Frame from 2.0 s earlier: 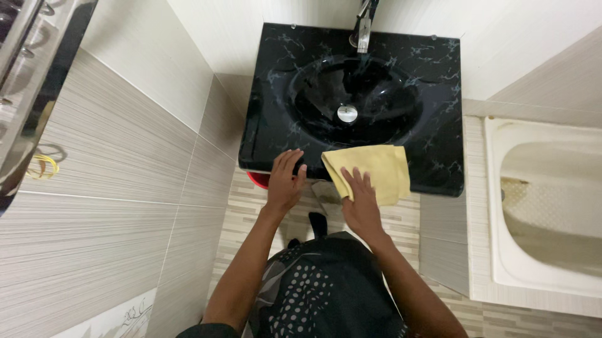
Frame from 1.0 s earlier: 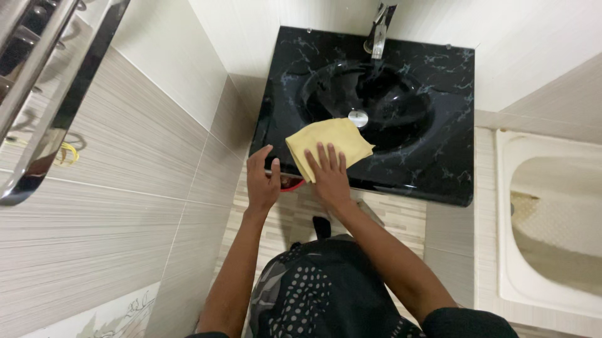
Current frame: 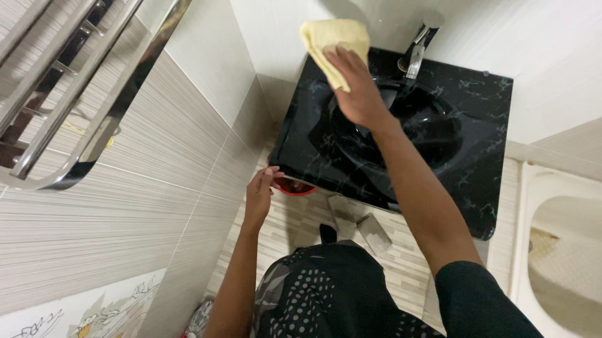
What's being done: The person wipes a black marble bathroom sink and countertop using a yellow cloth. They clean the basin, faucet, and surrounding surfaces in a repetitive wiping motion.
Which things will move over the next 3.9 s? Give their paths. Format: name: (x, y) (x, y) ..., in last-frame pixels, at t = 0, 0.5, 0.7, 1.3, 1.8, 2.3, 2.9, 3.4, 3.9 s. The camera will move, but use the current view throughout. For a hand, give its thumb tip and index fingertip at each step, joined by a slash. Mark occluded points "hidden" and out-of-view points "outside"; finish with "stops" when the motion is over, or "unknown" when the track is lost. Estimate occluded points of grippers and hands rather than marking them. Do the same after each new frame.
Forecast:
yellow cloth: (335, 47) (312, 141) (317, 160) (344, 152) (331, 86) (323, 87) (336, 138) (304, 85) (312, 148)
left hand: (268, 170)/(278, 168) (272, 162)/(273, 155) (295, 158)/(288, 145) (311, 143)/(314, 141) (327, 89)/(309, 61) (337, 111)/(338, 81) (327, 145)/(328, 144) (308, 118)/(305, 89) (336, 169)/(336, 145)
right hand: (335, 89)/(329, 59) (318, 184)/(296, 160) (324, 203)/(298, 181) (382, 131)/(363, 127) (429, 140)/(448, 125) (426, 156)/(454, 138) (433, 147)/(455, 134) (442, 143)/(457, 132) (441, 142)/(458, 132)

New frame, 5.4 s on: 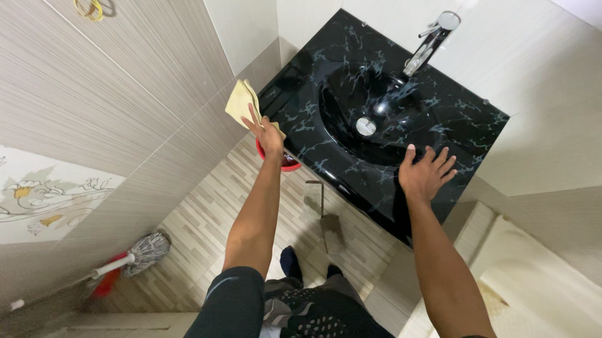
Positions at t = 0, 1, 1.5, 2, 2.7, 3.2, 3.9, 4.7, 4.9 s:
yellow cloth: (246, 107) (339, 206) (342, 181) (359, 193) (410, 233) (522, 159) (406, 228) (539, 94) (469, 129)
left hand: (265, 119)/(249, 105) (330, 205)/(334, 202) (359, 204)/(361, 173) (375, 229)/(380, 201) (388, 238)/(395, 222) (365, 190)/(353, 173) (340, 177)/(333, 160) (383, 175)/(374, 152) (379, 175)/(373, 153)
right hand: (411, 148)/(429, 148) (418, 153)/(436, 147) (430, 170)/(442, 159) (432, 170)/(442, 160) (455, 203)/(446, 193) (515, 179)/(525, 156) (403, 264)/(382, 257) (513, 130)/(519, 107) (444, 144)/(442, 123)

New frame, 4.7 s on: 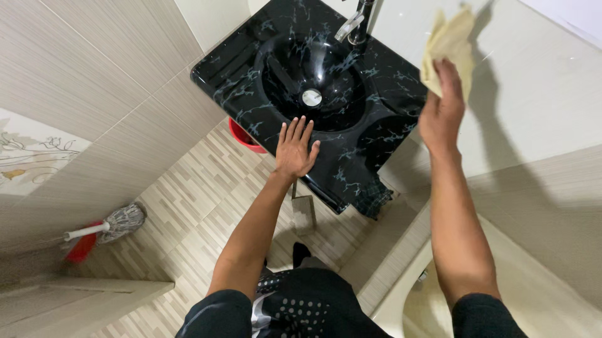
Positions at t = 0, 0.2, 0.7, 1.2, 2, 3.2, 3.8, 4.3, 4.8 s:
yellow cloth: (449, 52) (406, 97) (396, 112) (416, 120) (403, 80) (400, 59) (388, 70) (442, 92) (421, 81)
left hand: (318, 142)/(310, 119) (316, 142)/(311, 121) (322, 141)/(320, 120) (322, 138)/(319, 121) (320, 137)/(318, 121) (320, 136)/(320, 120) (321, 136)/(321, 121) stops
right hand: (429, 90)/(432, 65) (383, 113)/(381, 91) (377, 140)/(371, 121) (448, 96)/(439, 92) (379, 106)/(379, 86) (370, 57)/(380, 33) (372, 97)/(366, 87) (479, 90)/(478, 84) (384, 96)/(386, 75)

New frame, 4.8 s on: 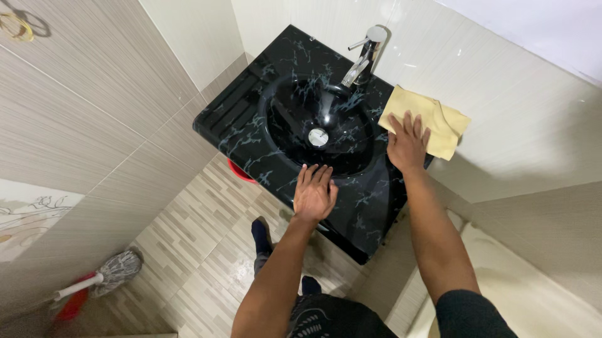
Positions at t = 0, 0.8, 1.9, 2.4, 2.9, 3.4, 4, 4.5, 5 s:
yellow cloth: (425, 121) (389, 188) (372, 145) (363, 165) (304, 151) (261, 124) (258, 120) (269, 100) (283, 37)
left hand: (332, 183)/(330, 168) (329, 180)/(322, 157) (325, 178)/(318, 158) (328, 179)/(310, 157) (290, 142)/(289, 129) (281, 130)/(267, 100) (279, 151)/(277, 140) (270, 94)/(273, 100) (295, 53)/(294, 41)
right hand: (389, 135)/(390, 115) (363, 210)/(359, 190) (351, 171)/(346, 162) (346, 175)/(343, 168) (341, 131)/(335, 117) (362, 152)/(387, 137) (363, 153)/(389, 140) (367, 153)/(391, 142) (368, 152)/(392, 142)

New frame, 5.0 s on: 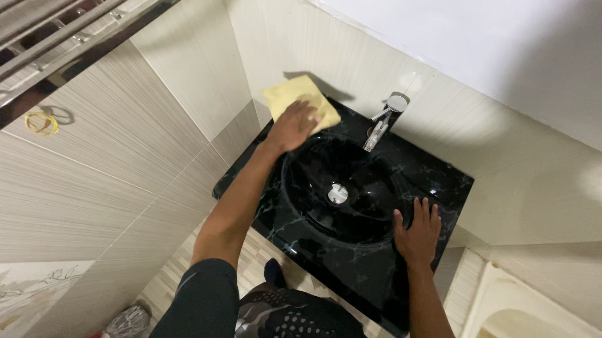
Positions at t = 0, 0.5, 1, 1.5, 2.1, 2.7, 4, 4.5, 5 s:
yellow cloth: (301, 103) (301, 121) (322, 115) (327, 114) (310, 149) (302, 127) (299, 106) (290, 132) (286, 131)
left hand: (315, 119)/(311, 104) (321, 154)/(319, 116) (351, 135)/(345, 109) (355, 144)/(357, 116) (319, 175)/(330, 162) (305, 150)/(318, 127) (278, 117)/(292, 99) (288, 176)/(282, 128) (292, 164)/(289, 132)
right hand: (396, 212)/(418, 199) (396, 210)/(418, 196) (395, 210)/(418, 197) (398, 210)/(420, 200) (397, 214)/(419, 203) (391, 218)/(413, 203) (319, 122)/(316, 104) (309, 147)/(298, 125) (308, 147)/(298, 125)

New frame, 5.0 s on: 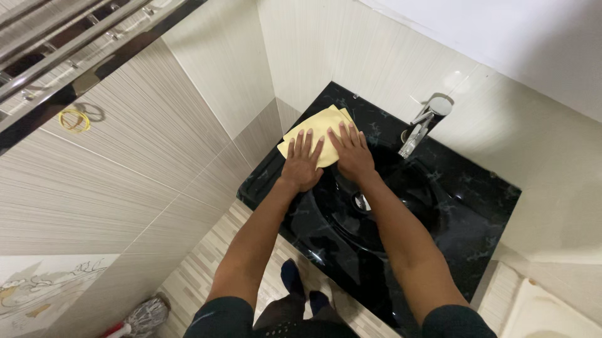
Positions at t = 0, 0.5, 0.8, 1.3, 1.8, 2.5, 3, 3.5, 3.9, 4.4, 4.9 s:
yellow cloth: (318, 135) (322, 160) (317, 172) (312, 197) (334, 237) (362, 240) (432, 139) (436, 117) (437, 120) (434, 122) (434, 133)
left hand: (322, 169)/(321, 136) (311, 186)/(321, 162) (309, 199)/(319, 177) (315, 228)/(319, 203) (351, 270)/(345, 238) (361, 263)/(363, 244) (416, 108)/(408, 92) (429, 123)/(428, 101) (432, 127)/(428, 104) (427, 129)/(423, 105) (418, 135)/(412, 115)
right hand: (339, 152)/(330, 130) (331, 189)/(332, 160) (331, 200)/(329, 175) (337, 218)/(327, 201) (372, 253)/(356, 234) (392, 245)/(383, 234) (475, 138)/(487, 121) (435, 124)/(445, 105) (436, 127)/(444, 107) (432, 129)/(439, 109) (449, 133)/(440, 137)

